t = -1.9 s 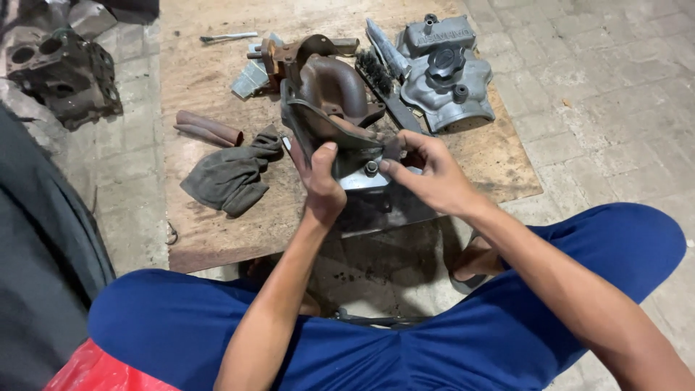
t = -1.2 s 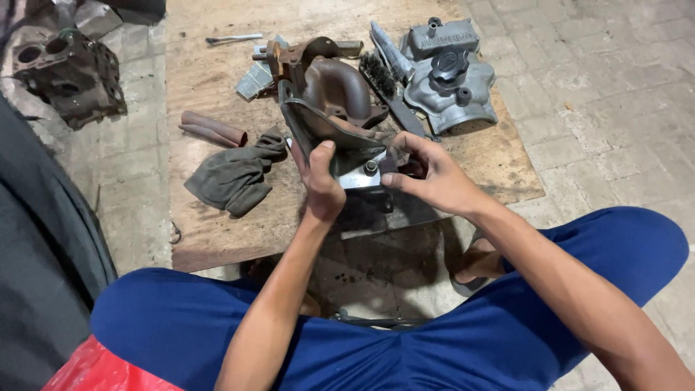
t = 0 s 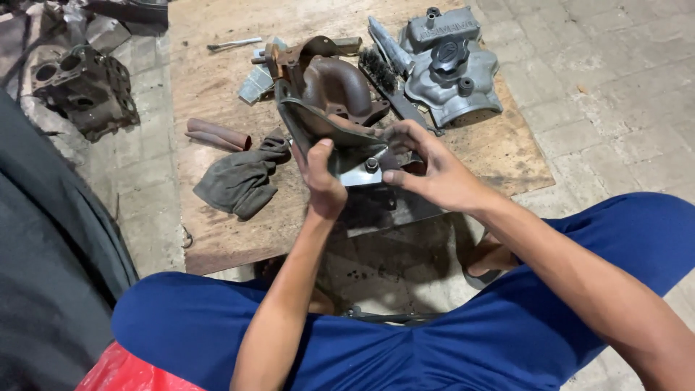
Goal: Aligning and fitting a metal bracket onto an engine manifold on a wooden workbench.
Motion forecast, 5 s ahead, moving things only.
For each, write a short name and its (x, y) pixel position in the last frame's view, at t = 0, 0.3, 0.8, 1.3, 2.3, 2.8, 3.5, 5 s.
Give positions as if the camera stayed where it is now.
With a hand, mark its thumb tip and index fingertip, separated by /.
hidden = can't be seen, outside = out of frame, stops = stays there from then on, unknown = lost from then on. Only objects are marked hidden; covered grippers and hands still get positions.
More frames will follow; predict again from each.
dark metal mounting bracket with bolt: (342, 152) (341, 148) (348, 154) (346, 154) (346, 156) (345, 155) (362, 153) (324, 143)
small folded piece of sandpaper: (393, 159) (390, 150) (396, 153) (396, 158) (393, 178) (404, 172) (398, 182) (368, 145)
left hand: (328, 142)/(319, 125) (326, 138)/(315, 120) (344, 138)/(332, 117) (341, 141)/(333, 125) (338, 140)/(325, 122) (347, 133)/(334, 115) (348, 126)/(358, 100) (297, 114)/(290, 111)
right hand: (384, 176)/(384, 132) (381, 167)/(376, 130) (384, 162)/(379, 136) (388, 176)/(377, 132) (397, 184)/(392, 187) (412, 180)/(400, 173) (406, 198)/(401, 191) (381, 142)/(361, 131)

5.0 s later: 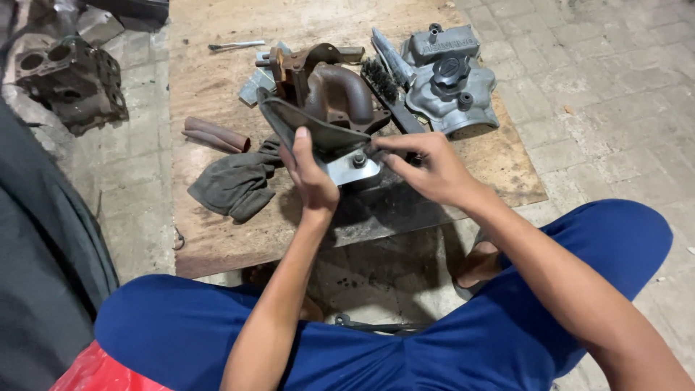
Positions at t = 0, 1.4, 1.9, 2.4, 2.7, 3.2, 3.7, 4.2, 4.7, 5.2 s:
dark metal mounting bracket with bolt: (330, 148) (342, 157) (342, 156) (343, 157) (347, 156) (339, 155) (344, 160) stops
small folded piece of sandpaper: (375, 152) (397, 151) (392, 161) (392, 158) (397, 160) (392, 158) (391, 177) (396, 162) (394, 163) (394, 183)
left hand: (307, 117)/(297, 114) (324, 123)/(308, 106) (321, 126)/(303, 107) (318, 137)/(325, 114) (327, 135)/(336, 113) (319, 123)/(312, 109) (330, 131)/(327, 115) (331, 135)/(330, 115) (332, 129)/(332, 107) (334, 135)/(323, 114)
right hand: (387, 150)/(368, 137) (407, 150)/(398, 140) (397, 173)/(390, 158) (401, 161)/(394, 156) (408, 164)/(397, 159) (405, 161)/(392, 157) (404, 182)/(393, 176) (410, 170)/(398, 161) (407, 177)/(400, 159) (406, 190)/(391, 175)

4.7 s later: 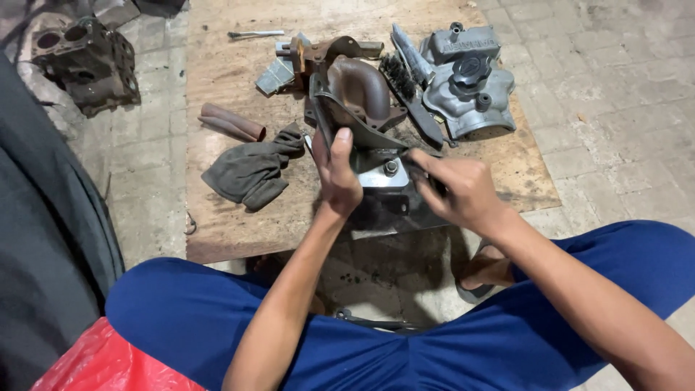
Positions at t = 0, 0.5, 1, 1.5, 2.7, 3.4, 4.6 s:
small folded piece of sandpaper: (409, 160) (409, 180) (407, 177) (411, 163) (399, 193) (404, 183) (442, 147)
left hand: (352, 122)/(353, 99) (353, 127)/(343, 106) (352, 117)/(346, 99) (363, 126)/(354, 102) (356, 137)/(345, 97) (357, 138)/(338, 106) (361, 130)/(315, 98)
right hand: (422, 175)/(416, 156) (421, 188)/(406, 172) (420, 186)/(410, 174) (424, 174)/(417, 162) (407, 207)/(400, 188) (411, 190)/(399, 176) (444, 147)/(434, 139)

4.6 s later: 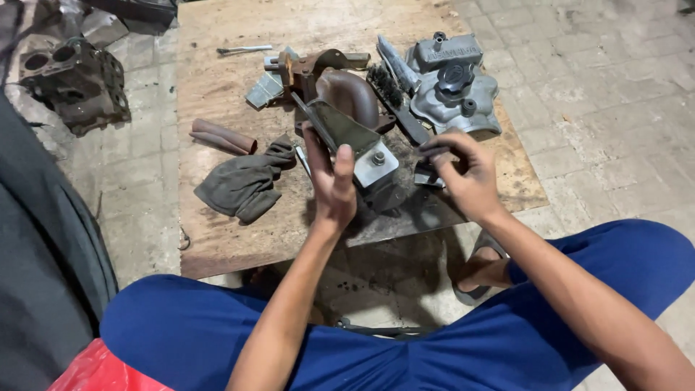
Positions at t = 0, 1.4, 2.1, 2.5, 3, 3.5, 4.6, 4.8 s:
dark metal mounting bracket with bolt: (356, 150) (318, 195) (314, 186) (331, 166) (344, 149) (365, 139) (391, 139) (382, 142)
small folded piece of sandpaper: (430, 153) (343, 208) (331, 196) (337, 180) (353, 167) (375, 172) (393, 172) (386, 174)
left hand: (350, 141)/(305, 112) (311, 218)/(310, 170) (298, 210)/(307, 169) (313, 175)/(304, 139) (322, 144)/(322, 110) (328, 114)/(352, 93) (354, 129)/(368, 116) (343, 133)/(360, 123)
right hand: (432, 153)/(423, 146) (374, 232)/(339, 203) (369, 233)/(327, 194) (377, 224)/(336, 173) (389, 227)/(353, 164) (397, 196)/(378, 174) (402, 220)/(383, 179) (408, 221)/(389, 179)

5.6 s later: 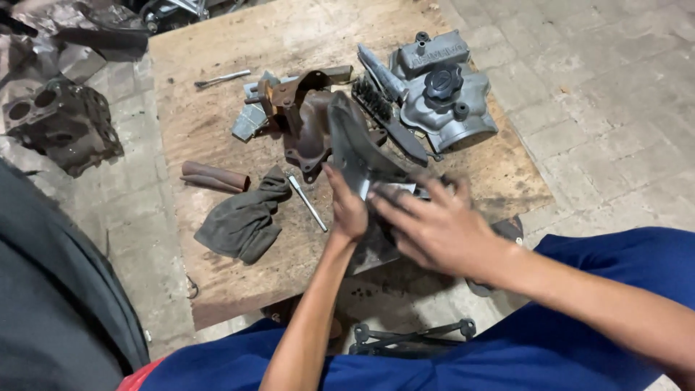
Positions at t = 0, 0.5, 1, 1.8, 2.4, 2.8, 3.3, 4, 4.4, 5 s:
dark metal mounting bracket with bolt: (366, 163) (399, 162) (401, 164) (403, 163) (405, 167) (404, 168) (386, 157) (394, 164) (397, 161) (394, 159)
small folded piece of sandpaper: (379, 193) (403, 186) (402, 194) (399, 188) (401, 195) (404, 194) (391, 191) (394, 193) (395, 196) (396, 190)
left hand: (352, 169)/(334, 144) (361, 164)/(388, 122) (362, 172)/(392, 127) (366, 155)/(396, 122) (369, 165)/(395, 129) (367, 170)/(393, 127) (349, 165)/(373, 138) (359, 158)/(381, 127) (355, 171)/(383, 130) (362, 172)/(374, 139)
right hand: (398, 230)/(381, 203) (414, 227)/(402, 190) (413, 245)/(395, 203) (421, 232)/(401, 190) (413, 262)/(398, 205) (401, 257)/(400, 198) (407, 248)/(387, 198) (411, 249)/(404, 229) (411, 258)/(400, 237) (402, 245)/(393, 219)

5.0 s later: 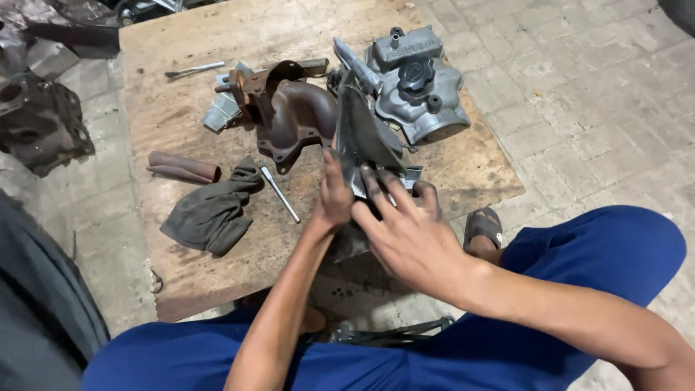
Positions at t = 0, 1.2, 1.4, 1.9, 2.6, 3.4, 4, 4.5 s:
left hand: (332, 162)/(345, 130) (326, 154)/(365, 128) (321, 154)/(356, 116) (325, 162)/(337, 138) (325, 155)/(362, 132) (327, 152)/(355, 117) (332, 140)/(356, 111) (329, 156)/(338, 133)
right hand: (371, 234)/(362, 206) (378, 241)/(358, 215) (379, 240)/(355, 217) (377, 235)/(357, 212) (380, 228)/(367, 200) (373, 229)/(364, 200) (380, 231)/(363, 191) (377, 241)/(358, 209)

